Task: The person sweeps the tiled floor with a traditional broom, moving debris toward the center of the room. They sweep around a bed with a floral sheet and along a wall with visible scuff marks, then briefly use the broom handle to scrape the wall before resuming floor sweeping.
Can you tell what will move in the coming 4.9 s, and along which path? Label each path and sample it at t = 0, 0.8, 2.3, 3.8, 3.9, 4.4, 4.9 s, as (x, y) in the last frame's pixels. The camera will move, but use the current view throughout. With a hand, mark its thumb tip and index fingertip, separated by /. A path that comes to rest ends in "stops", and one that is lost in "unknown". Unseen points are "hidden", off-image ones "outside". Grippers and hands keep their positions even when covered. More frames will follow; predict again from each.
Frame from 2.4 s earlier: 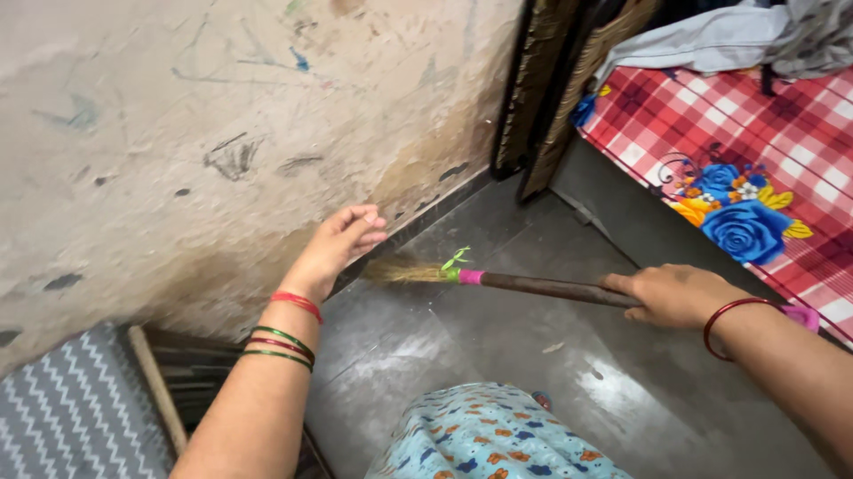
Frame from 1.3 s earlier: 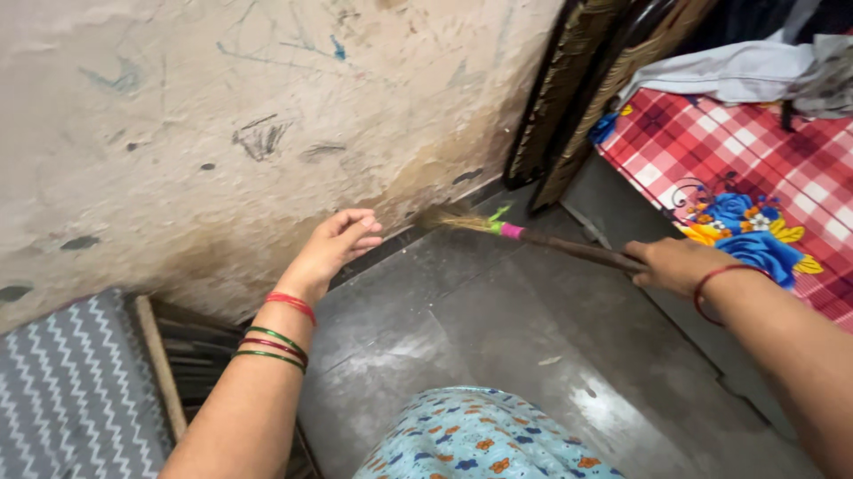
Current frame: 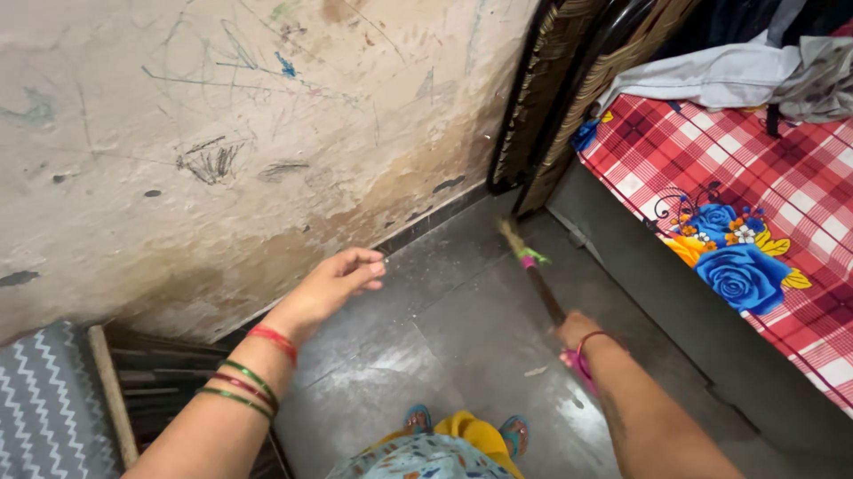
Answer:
grass broom with brown and pink handle: (545, 294) (530, 279) (507, 294) (562, 274) (549, 279) (527, 293) (507, 300)
left hand: (379, 267)/(384, 259) (411, 277)/(414, 269) (556, 381)/(624, 332) (394, 238)/(399, 227) (390, 243)/(394, 232) (370, 244)/(375, 235) (370, 235)/(377, 228)
right hand: (549, 333)/(559, 330) (530, 310)/(533, 313) (567, 317)/(563, 298) (605, 301)/(605, 299) (590, 303)/(590, 301) (590, 304)/(575, 289) (567, 308)/(553, 299)

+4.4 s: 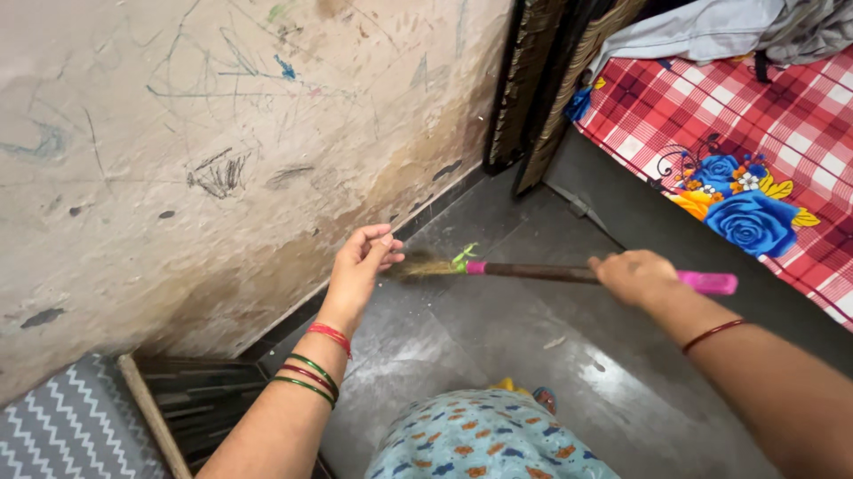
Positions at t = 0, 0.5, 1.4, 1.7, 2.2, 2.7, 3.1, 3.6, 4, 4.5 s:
grass broom with brown and pink handle: (544, 273) (526, 282) (580, 318) (604, 296) (638, 330) (696, 360) (669, 332) (612, 328) (570, 298) (563, 323)
left hand: (385, 239)/(389, 230) (385, 230)/(391, 223) (424, 268)/(426, 256) (448, 282)/(448, 273) (479, 291)/(475, 280) (522, 300)/(518, 289) (529, 300)/(524, 289) (470, 312)/(466, 299) (403, 300)/(404, 287) (335, 290)/(342, 279)
right hand: (610, 277)/(593, 265) (587, 284)/(572, 277) (656, 327)/(627, 309) (663, 330)/(651, 306) (722, 349)/(687, 324) (786, 377)/(741, 356) (763, 353)/(722, 327) (686, 333)/(654, 319) (637, 321)/(617, 301) (636, 342)/(606, 313)

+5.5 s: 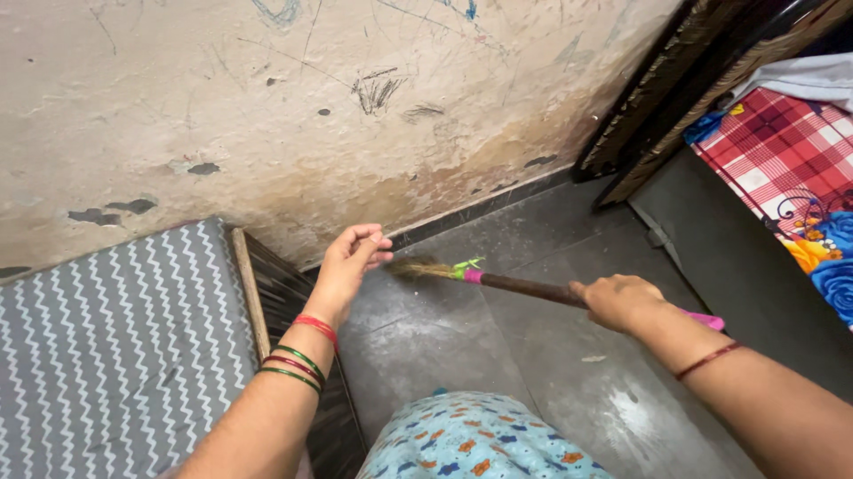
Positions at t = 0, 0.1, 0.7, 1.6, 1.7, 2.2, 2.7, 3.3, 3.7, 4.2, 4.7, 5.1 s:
grass broom with brown and pink handle: (533, 289) (515, 282) (511, 265) (517, 268) (508, 267) (408, 268) (442, 250) (469, 265) (463, 260) (505, 272) (511, 281) (474, 258)
left hand: (376, 233)/(380, 228) (373, 236)/(378, 230) (368, 230)/(373, 223) (346, 224)/(351, 217) (346, 224)/(350, 218) (323, 242)/(328, 236) (329, 235)/(333, 229) (341, 244)/(346, 237) (350, 240)/(356, 235) stops
right hand: (596, 313)/(574, 291) (574, 303)/(553, 285) (567, 283)/(549, 264) (574, 279)/(552, 258) (569, 281)/(545, 259) (438, 265)/(432, 264) (492, 247)/(470, 239) (525, 248)/(498, 245) (506, 275)/(497, 258) (582, 255)/(544, 249) (579, 271)/(546, 265) (541, 263)/(513, 249)

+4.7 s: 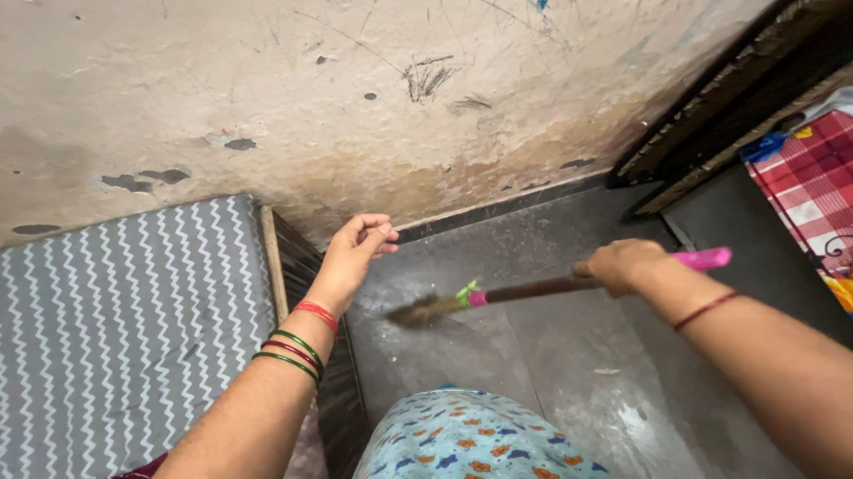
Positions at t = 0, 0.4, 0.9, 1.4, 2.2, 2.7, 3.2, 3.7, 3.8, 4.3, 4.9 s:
grass broom with brown and pink handle: (540, 289) (504, 260) (483, 285) (465, 272) (549, 268) (580, 299) (565, 303) (602, 304) (593, 300) (622, 358) (616, 393)
left hand: (384, 227)/(389, 221) (385, 229)/(390, 222) (360, 234)/(364, 228) (385, 229)/(390, 223) (397, 229)/(403, 225) (404, 233)/(410, 227) (414, 234)/(419, 228) (436, 241)/(441, 235) (439, 244)/(443, 238) (444, 249)/(449, 243) (476, 304)/(479, 296)
right hand: (616, 288)/(579, 276) (575, 274)/(546, 255) (546, 264)/(515, 263) (519, 265)/(502, 260) (612, 295)/(593, 272) (674, 316)/(632, 290) (632, 333)/(606, 309) (675, 347)/(649, 319) (648, 346)/(630, 317) (707, 400)/(671, 359) (694, 446)/(659, 410)

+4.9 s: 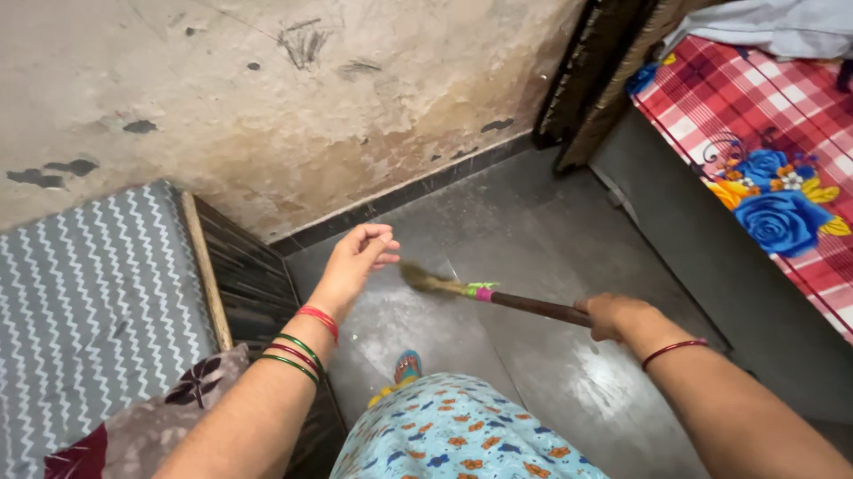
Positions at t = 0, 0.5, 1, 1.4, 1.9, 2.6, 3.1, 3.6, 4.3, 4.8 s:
grass broom with brown and pink handle: (538, 307) (586, 298) (597, 346) (556, 313) (510, 338) (462, 337) (467, 306) (389, 307) (442, 344) (436, 305)
left hand: (384, 237)/(390, 233) (413, 270)/(417, 263) (421, 286)/(424, 278) (405, 265)/(411, 258) (333, 257)/(341, 251) (347, 258)/(355, 251) (352, 268)/(361, 261) (283, 269)/(292, 263) (331, 275)/(340, 268) (340, 274)/(348, 268)
right hand: (604, 333)/(577, 314) (640, 338)/(629, 314) (679, 376)/(642, 346) (610, 354)/(598, 335) (585, 360)/(556, 337) (524, 358)/(501, 337) (534, 330)/(515, 307) (436, 308)/(428, 304) (489, 316)/(481, 316) (505, 305)/(477, 289)

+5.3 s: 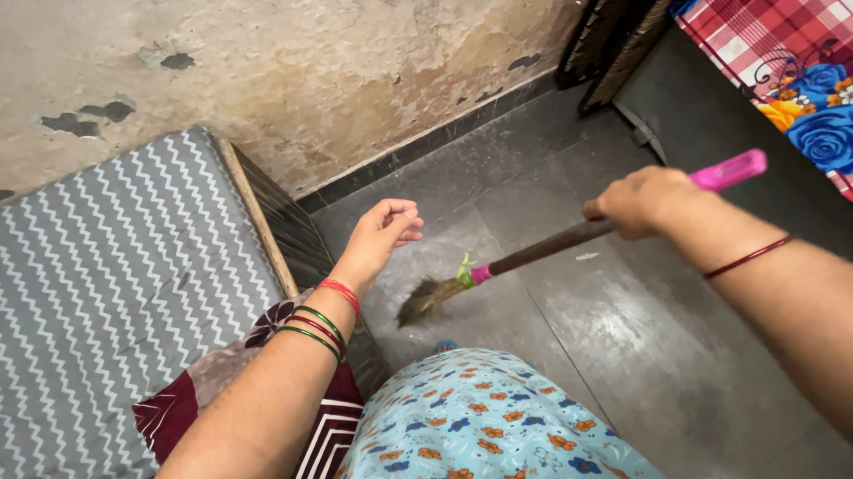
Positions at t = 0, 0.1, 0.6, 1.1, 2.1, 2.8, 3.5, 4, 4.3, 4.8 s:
grass broom with brown and pink handle: (549, 246) (545, 238) (468, 255) (553, 243) (613, 263) (668, 272) (664, 321) (679, 356) (697, 343) (589, 322)
left hand: (410, 213)/(415, 210) (410, 212)/(416, 209) (381, 213)/(386, 209) (410, 204)/(415, 201) (499, 250)/(499, 244) (534, 269)/(532, 260) (506, 261)/(506, 256) (523, 270)/(524, 264) (517, 269)/(519, 265) (494, 268)/(495, 262)
right hand: (632, 228)/(593, 222) (631, 226)/(591, 219) (516, 253)/(497, 251) (630, 259)/(603, 236) (681, 288)/(656, 270) (764, 301)/(717, 270) (770, 355)/(717, 318) (775, 403)/(726, 369) (817, 389)/(756, 346) (663, 356)/(632, 328)

